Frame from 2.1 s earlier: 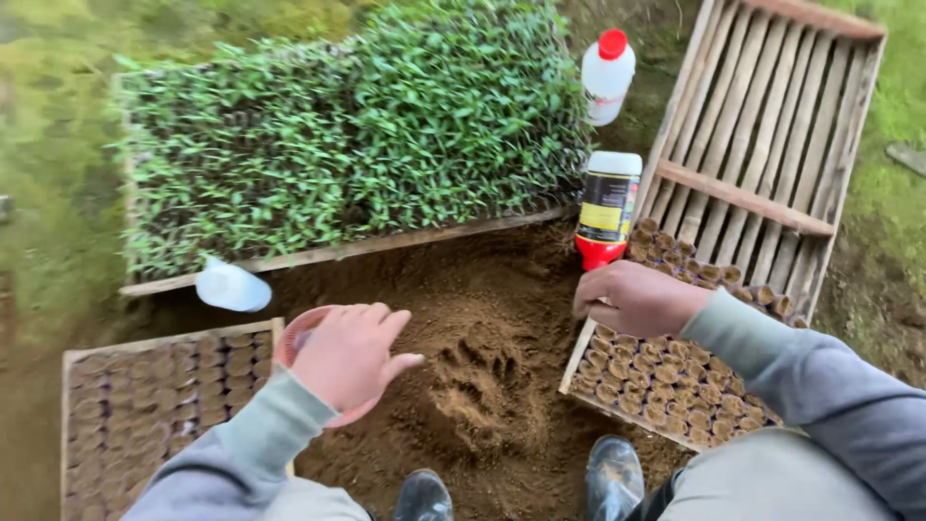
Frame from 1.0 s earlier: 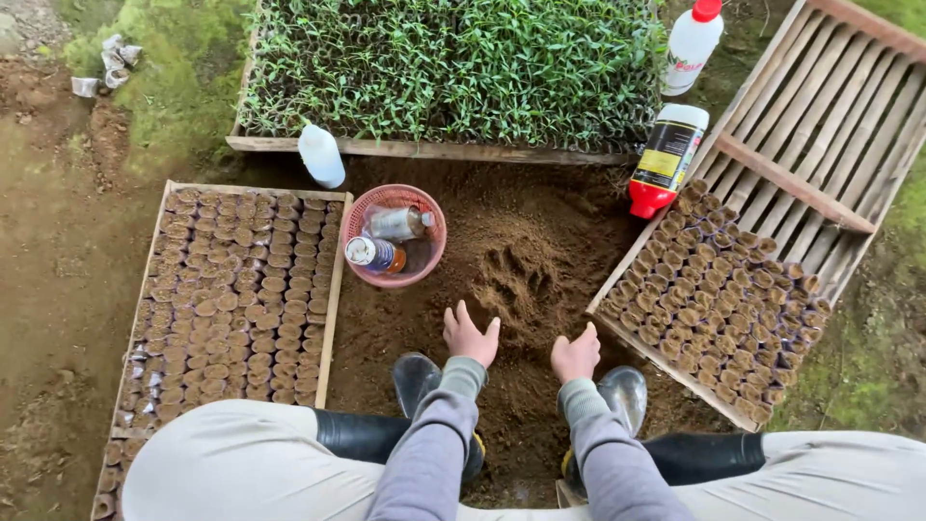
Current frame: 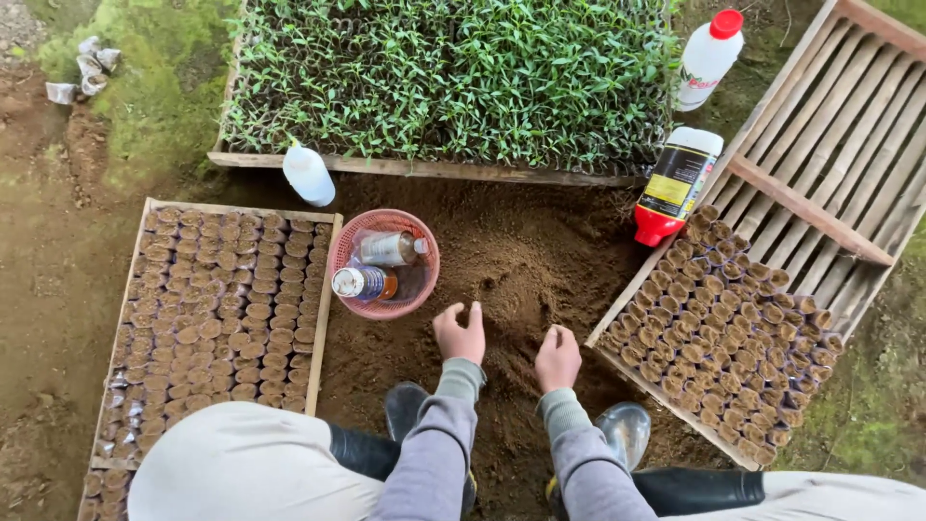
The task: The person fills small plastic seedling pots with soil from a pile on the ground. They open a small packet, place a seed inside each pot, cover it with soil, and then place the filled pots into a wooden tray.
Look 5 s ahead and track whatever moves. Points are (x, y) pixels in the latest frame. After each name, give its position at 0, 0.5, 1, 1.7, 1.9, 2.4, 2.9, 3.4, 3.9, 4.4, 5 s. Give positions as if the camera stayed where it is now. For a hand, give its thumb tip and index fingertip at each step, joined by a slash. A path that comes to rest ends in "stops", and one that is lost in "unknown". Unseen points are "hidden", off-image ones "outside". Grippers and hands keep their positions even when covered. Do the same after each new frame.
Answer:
small plastic seedling bag: hidden hidden hidden hidden hidden hidden hidden hidden (422, 281) (446, 278) (504, 318)
left hand: (474, 302)/(463, 306) (478, 281)/(445, 270) (496, 276)/(488, 280) (501, 292)/(500, 284) (501, 298)/(500, 286) (499, 311)/(495, 318) (461, 298)/(440, 289) (452, 293)/(423, 266) (446, 296)/(427, 272) (452, 286)/(436, 260) (508, 329)/(502, 302)
right hand: (553, 328)/(552, 325) (547, 303)/(568, 289) (527, 286)/(520, 280) (520, 299)/(530, 290) (517, 305)/(527, 290) (517, 323)/(515, 311) (500, 311)/(507, 317) (506, 305)/(508, 305) (511, 307)/(511, 305) (519, 307)/(518, 301) (525, 307)/(507, 302)

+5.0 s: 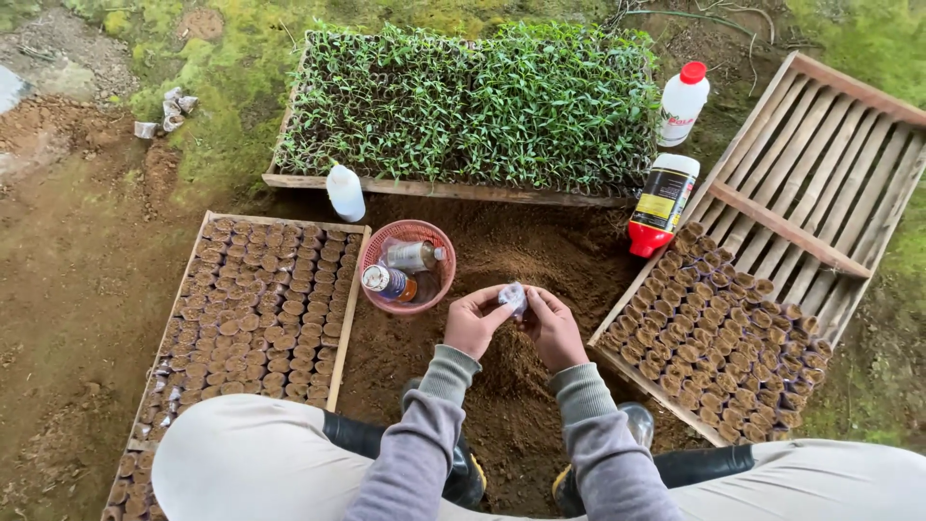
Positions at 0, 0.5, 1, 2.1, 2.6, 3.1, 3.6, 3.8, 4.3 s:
small plastic seedling bag: (512, 298) (525, 305) (521, 306) (517, 312) (501, 301) (497, 310) (504, 318) stops
left hand: (515, 305)/(510, 284) (519, 315)/(501, 296) (522, 321)/(519, 317) (521, 353)/(526, 319) (521, 358)/(508, 315) (496, 358)/(502, 322) (503, 363)/(506, 329) (506, 368)/(508, 331) (503, 366)/(516, 326)
right hand: (530, 288)/(515, 286) (538, 285)/(533, 298) (533, 284)/(529, 298) (522, 294)/(522, 307) (521, 312)/(525, 313) (508, 347)/(507, 331) (513, 323)/(516, 307) (514, 323)/(511, 308) (514, 323)/(506, 310)

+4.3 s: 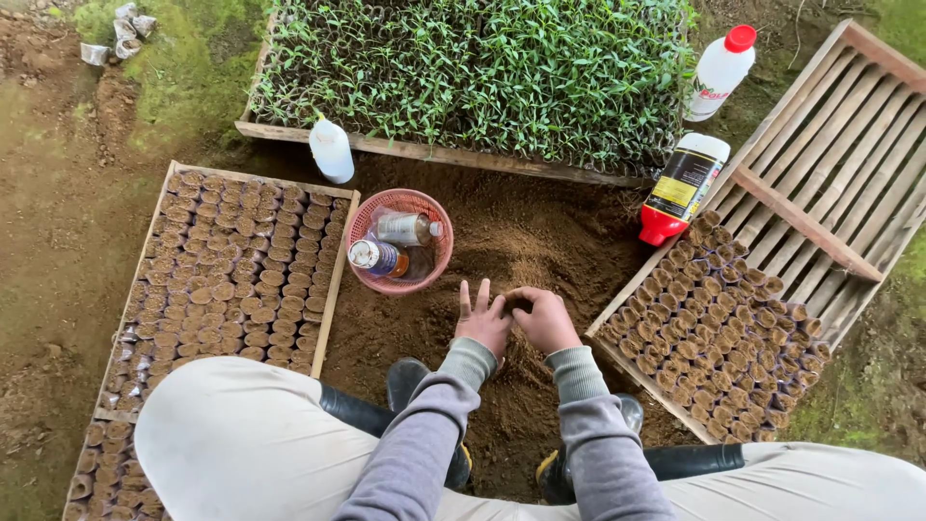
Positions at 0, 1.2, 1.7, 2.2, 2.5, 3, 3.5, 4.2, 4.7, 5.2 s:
right hand: (512, 311)/(504, 296) (506, 341)/(515, 312) (510, 334)/(512, 320) (513, 314)/(506, 298) (513, 315)/(502, 300) (524, 331)/(503, 311) (528, 321)/(516, 303) (508, 329)/(507, 315) (511, 313)/(499, 299) (527, 317)/(517, 306)

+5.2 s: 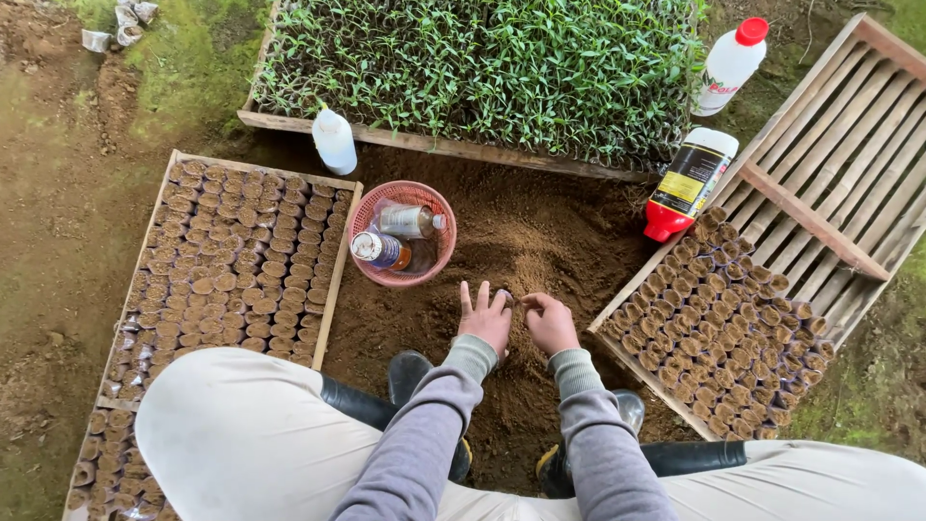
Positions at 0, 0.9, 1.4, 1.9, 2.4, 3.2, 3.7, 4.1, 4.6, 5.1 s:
small plastic seedling bag: (505, 298) (504, 298) (537, 306) (529, 310) (518, 311) (498, 312) (498, 316) (494, 309) (499, 306) (504, 305)
left hand: (506, 352)/(504, 315) (515, 334)/(507, 309) (539, 357)/(539, 328) (541, 352)/(541, 321) (535, 346)/(533, 313) (459, 279)/(499, 277) (457, 281)/(499, 279) (457, 286)/(506, 281) (455, 287)/(514, 278) (445, 286)/(508, 279)
right hand: (530, 312)/(519, 301) (533, 319)/(529, 312) (553, 286)/(532, 287) (547, 291)/(527, 294) (541, 292)/(521, 296) (524, 284)/(487, 291) (538, 286)/(486, 286) (546, 287)/(488, 284) (553, 286)/(508, 273) (582, 279)/(539, 259)

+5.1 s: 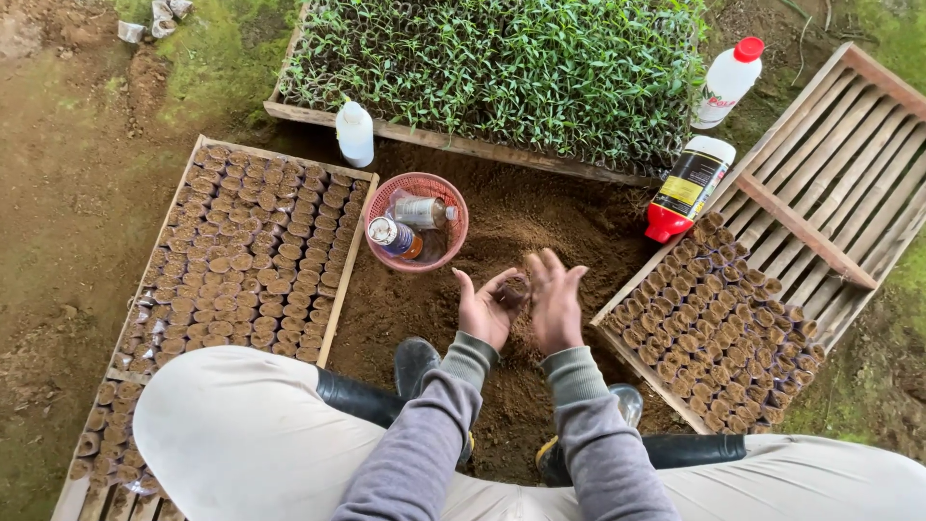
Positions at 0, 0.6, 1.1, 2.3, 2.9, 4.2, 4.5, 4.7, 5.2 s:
small plastic seedling bag: (511, 292) (504, 287) (508, 290) (515, 289) (513, 291) (521, 296) (540, 309) (549, 309) (555, 312)
left hand: (455, 271)/(515, 269) (494, 272)/(503, 260) (501, 275)/(510, 267) (508, 280)/(519, 273) (506, 278)/(517, 273) (500, 266)/(527, 277) (521, 272)/(561, 291) (534, 273)/(574, 296) (548, 276)/(573, 304)
right hand: (587, 265)/(546, 249) (498, 334)/(507, 313) (542, 269)/(534, 275) (518, 283)/(523, 266) (502, 291)/(518, 265) (527, 300)/(542, 266) (541, 325)/(540, 293) (552, 329)/(551, 305) (563, 320)/(567, 311)

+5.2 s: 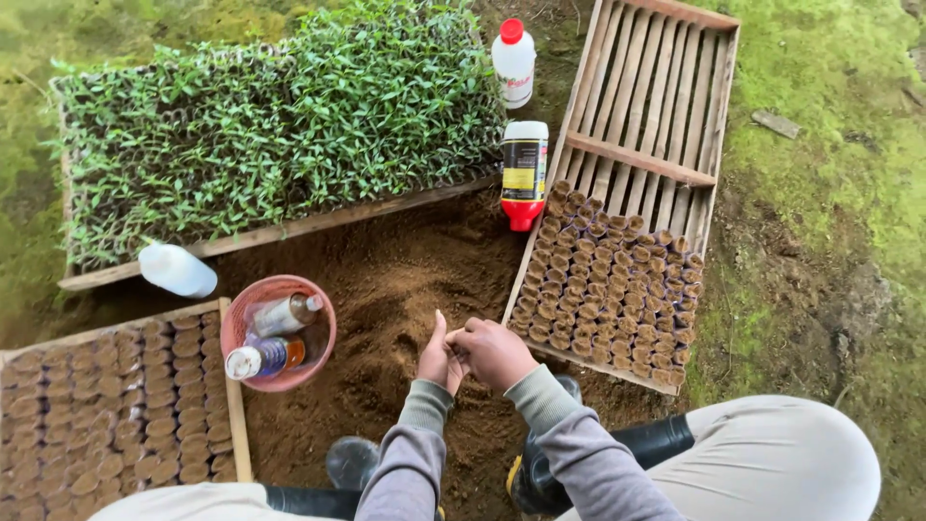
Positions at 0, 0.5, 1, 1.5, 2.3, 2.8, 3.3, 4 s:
small plastic seedling bag: (459, 349) (555, 280) (708, 208) (660, 217) stops
left hand: (440, 316)/(476, 328) (475, 316)/(474, 328) (499, 354)/(493, 359) (487, 362)/(483, 364) stops
right hand: (465, 358)/(464, 347) (551, 288)/(554, 278) (692, 216)/(696, 205) (651, 221)/(654, 220) (644, 229)/(647, 215) (648, 220)/(647, 216) (646, 225)/(649, 225) (640, 212)/(644, 213)

